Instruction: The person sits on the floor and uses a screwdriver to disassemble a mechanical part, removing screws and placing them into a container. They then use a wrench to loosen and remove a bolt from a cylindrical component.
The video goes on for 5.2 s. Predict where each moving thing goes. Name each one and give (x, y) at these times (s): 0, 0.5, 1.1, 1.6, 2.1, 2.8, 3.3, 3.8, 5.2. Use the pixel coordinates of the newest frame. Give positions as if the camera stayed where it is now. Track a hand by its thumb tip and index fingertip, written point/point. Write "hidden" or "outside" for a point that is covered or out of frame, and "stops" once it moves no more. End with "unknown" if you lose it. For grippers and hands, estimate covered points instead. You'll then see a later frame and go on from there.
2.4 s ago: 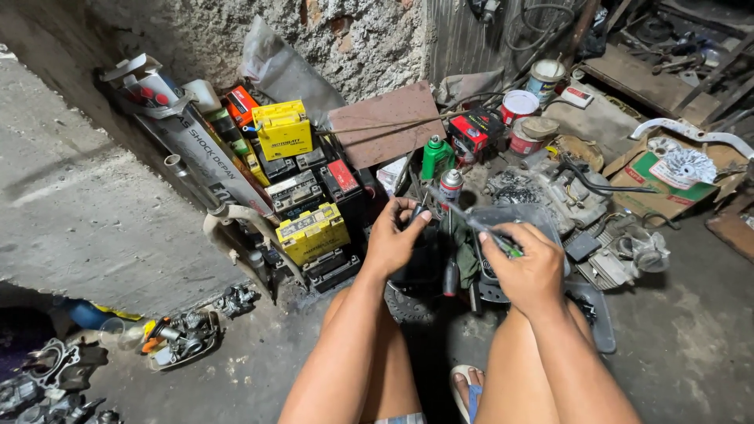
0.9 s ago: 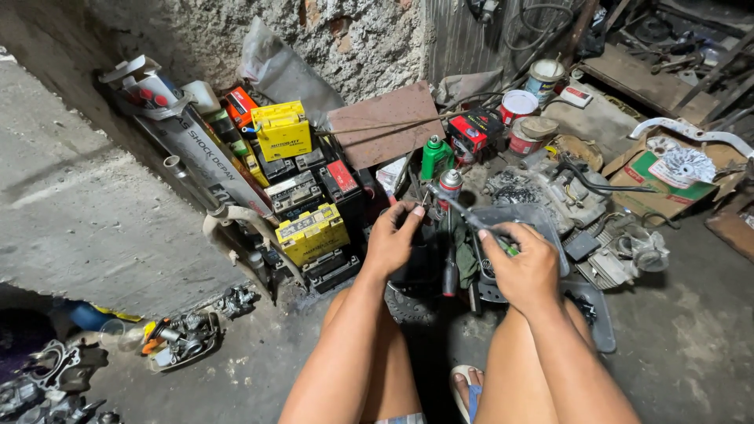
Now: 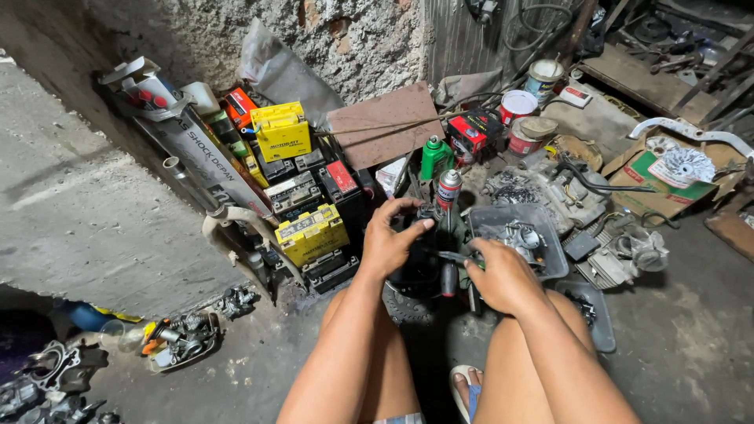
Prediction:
black cylindrical carburetor slide with diaphragm: (417, 217) (412, 209) (413, 204) (398, 201) (410, 209) (414, 214) (415, 218) (420, 216) (429, 212)
gray and green toothbrush: (464, 259) (457, 264) (453, 242) (465, 229) (464, 235) (461, 240) (462, 246) (466, 244) (473, 241)
left hand: (432, 224)/(421, 206) (414, 209)/(408, 199) (404, 204)/(395, 196) (377, 195)/(372, 197) (394, 197)/(393, 201) (405, 205)/(399, 196) (411, 205)/(408, 200) (414, 201)/(408, 199) (427, 206)/(422, 208)
right hand: (471, 267)/(471, 250) (465, 268)/(464, 255) (472, 250)/(470, 246) (478, 245)/(480, 235) (471, 248)/(473, 234) (466, 254)/(471, 251) (464, 259)/(471, 258) (472, 256)/(476, 254) (482, 256)/(480, 251)

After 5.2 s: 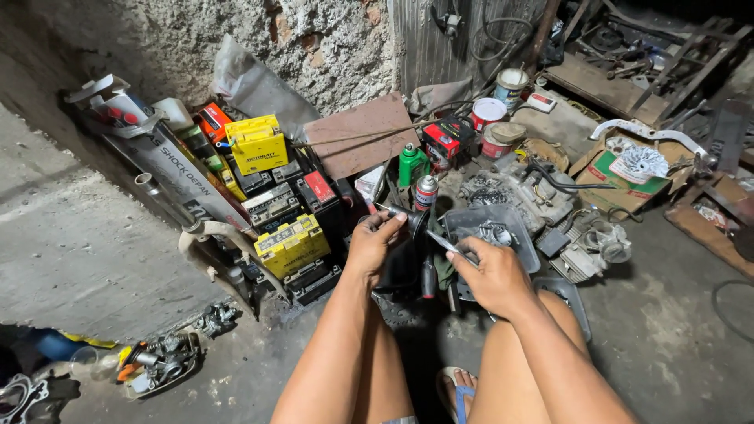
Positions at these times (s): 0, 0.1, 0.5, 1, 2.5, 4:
left hand: (405, 215)/(401, 217) (403, 216)/(400, 217) (403, 221)/(400, 205) (403, 212)/(401, 225) (403, 211)/(405, 210) (408, 216)/(404, 200)

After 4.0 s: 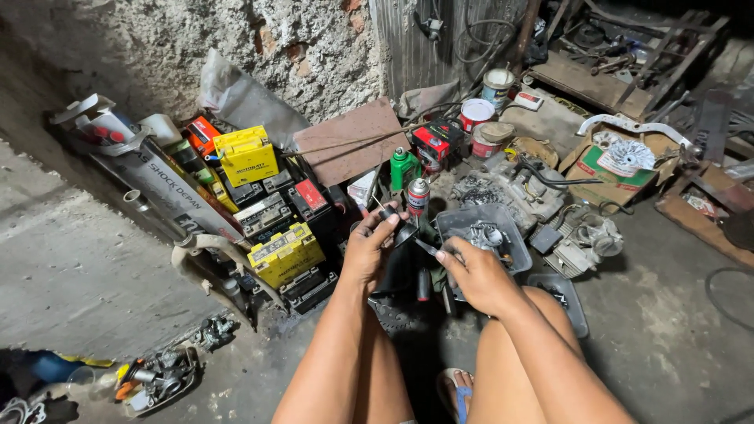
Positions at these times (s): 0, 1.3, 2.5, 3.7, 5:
black cylindrical carburetor slide with diaphragm: (399, 226) (401, 224) (400, 226) (403, 222) (378, 225)
gray and green toothbrush: (439, 253) (441, 253) (438, 251) (440, 252) (430, 286)
left hand: (396, 220)/(393, 203) (401, 224)/(392, 202) (393, 217)/(389, 206) (392, 220)/(388, 212) (362, 217)/(353, 213)
right hand: (446, 257)/(442, 262) (443, 262)/(444, 258) (447, 258)/(443, 258) (445, 260)/(439, 259) (439, 295)/(438, 279)

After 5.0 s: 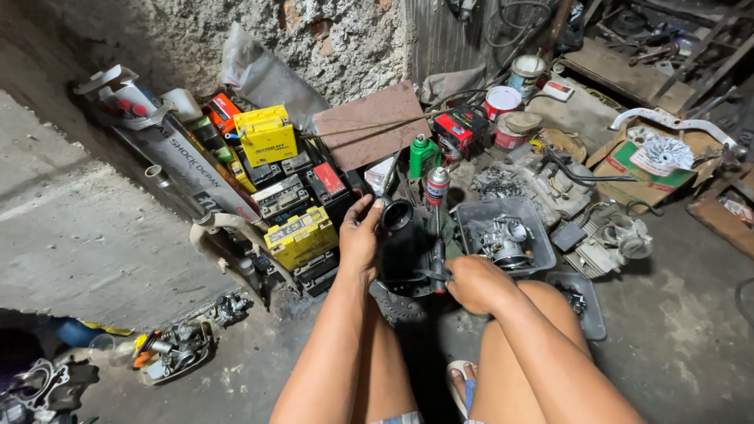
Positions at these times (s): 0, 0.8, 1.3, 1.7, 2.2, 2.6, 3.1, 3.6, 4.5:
gray and green toothbrush: (443, 277) (447, 240) (440, 235) (440, 235) (440, 227) (432, 239) (440, 230) (440, 233) (437, 240)
left hand: (377, 202)/(368, 198) (371, 203)/(372, 196) (367, 201)/(366, 198) (368, 201)/(365, 198) (371, 203)/(363, 198) (371, 203)/(362, 200) (376, 205)/(365, 204) (389, 210)/(393, 214) (389, 209)/(391, 215)
right hand: (452, 286)/(451, 270) (457, 253)/(461, 245) (457, 252)/(453, 241) (454, 251)/(450, 243) (457, 243)/(453, 234) (450, 253)/(448, 246) (456, 248)/(454, 239) (456, 248)/(455, 240) (455, 256)/(453, 248)

